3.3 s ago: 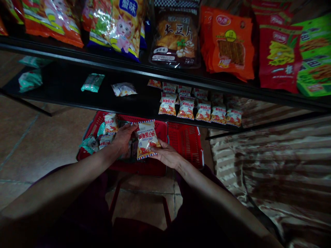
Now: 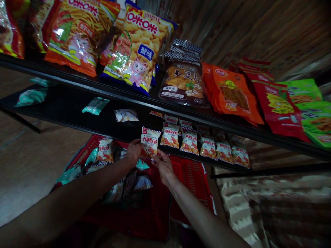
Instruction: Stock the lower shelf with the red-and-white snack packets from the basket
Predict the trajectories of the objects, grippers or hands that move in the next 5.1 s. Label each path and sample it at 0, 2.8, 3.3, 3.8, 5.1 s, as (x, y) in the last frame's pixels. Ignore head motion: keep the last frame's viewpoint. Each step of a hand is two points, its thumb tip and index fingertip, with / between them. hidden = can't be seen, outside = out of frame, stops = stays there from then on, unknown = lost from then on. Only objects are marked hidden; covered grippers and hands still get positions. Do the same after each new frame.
red-and-white snack packet: (150, 142) hidden (157, 119) stops

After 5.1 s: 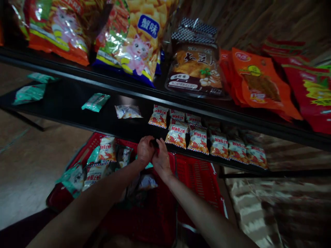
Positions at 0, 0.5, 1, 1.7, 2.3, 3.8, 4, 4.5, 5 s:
red-and-white snack packet: (95, 176) (95, 176) (85, 179) (142, 182) (159, 196) (160, 167) (160, 169) (156, 174) (153, 175)
left hand: (149, 144)/(155, 140) (133, 184)/(136, 182) (102, 182)/(99, 168) (136, 203)/(137, 171) (156, 223)/(161, 184) (141, 157)/(139, 156) (139, 157)/(136, 157) (133, 152)/(130, 149) (131, 152)/(130, 150)
right hand: (157, 153)/(156, 140) (135, 200)/(130, 195) (133, 209)/(133, 204) (157, 194)/(152, 184) (166, 186)/(164, 183) (172, 194)/(172, 192) (171, 196)/(173, 195) (166, 205)/(167, 198) (162, 209)/(163, 203)

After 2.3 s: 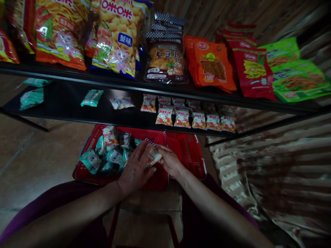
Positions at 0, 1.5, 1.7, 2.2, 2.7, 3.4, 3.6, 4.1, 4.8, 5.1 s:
red-and-white snack packet: (152, 154) (151, 137) (151, 138) (148, 141) (146, 142) (144, 141) (143, 142) (150, 137) (149, 141) (150, 142)
left hand: (150, 166)/(151, 145) (136, 132)/(135, 132) (135, 132)/(133, 132) (130, 129)/(128, 128) (129, 129)/(128, 128) (127, 128)/(126, 128) (126, 128)/(125, 128) (150, 138)/(149, 133) (146, 140)/(146, 138) (146, 142)/(150, 139)
right hand: (155, 146)/(154, 146) (158, 149)/(160, 150) (158, 150)/(161, 152) (155, 155)/(156, 153) (153, 158)/(154, 156) (150, 159)/(151, 158) (148, 159)/(150, 156) (154, 153)/(156, 149) (151, 155)/(152, 157) (152, 156)/(153, 156)

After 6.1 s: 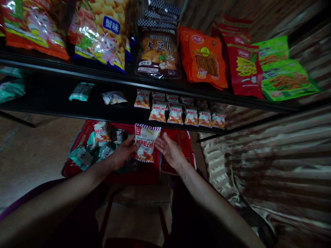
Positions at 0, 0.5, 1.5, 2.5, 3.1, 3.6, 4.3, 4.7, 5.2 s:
red-and-white snack packet: (146, 143) (147, 151) (136, 134) (142, 136) (139, 140) (136, 134) (139, 137) stops
left hand: (142, 144)/(143, 136) (145, 150)/(146, 144) (133, 137)/(133, 133) (136, 137)/(135, 133) (124, 129)/(129, 131) (119, 125)/(122, 124) (124, 127)/(126, 127) (123, 127)/(124, 127) (121, 127)/(122, 126)
right hand: (163, 134)/(158, 136) (160, 135)/(161, 140) (151, 146)/(153, 144) (151, 148)/(152, 147) (143, 159)/(138, 159) (148, 150)/(148, 153) (144, 153)/(145, 151) stops

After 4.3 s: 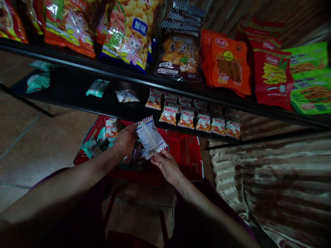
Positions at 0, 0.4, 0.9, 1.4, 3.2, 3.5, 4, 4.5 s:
red-and-white snack packet: (151, 137) (150, 137) (148, 136) (148, 140) (147, 144) (158, 135) (157, 136) (156, 139)
left hand: (137, 126)/(139, 125) (136, 125)/(137, 125) (134, 125)/(135, 125) (138, 124)/(138, 124) (133, 128)/(135, 130) (134, 126)/(139, 129) (147, 139)/(145, 138) (153, 150)/(150, 148)
right hand: (154, 153)/(156, 152) (154, 153)/(154, 151) (154, 151)/(155, 152) (158, 150)/(161, 155) (161, 156)/(156, 155) (168, 145)/(170, 149) (162, 148)/(166, 149) (160, 150)/(162, 150)

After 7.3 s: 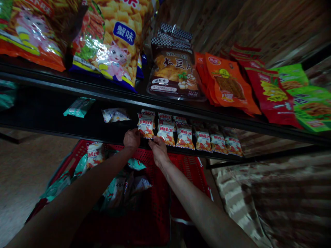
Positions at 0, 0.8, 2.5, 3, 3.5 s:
left hand: (138, 132)/(139, 133) (137, 132)/(138, 133) (142, 129)/(140, 122) (143, 129)/(141, 122) (143, 130)/(140, 125)
right hand: (149, 141)/(152, 136) (150, 149)/(150, 144) unknown

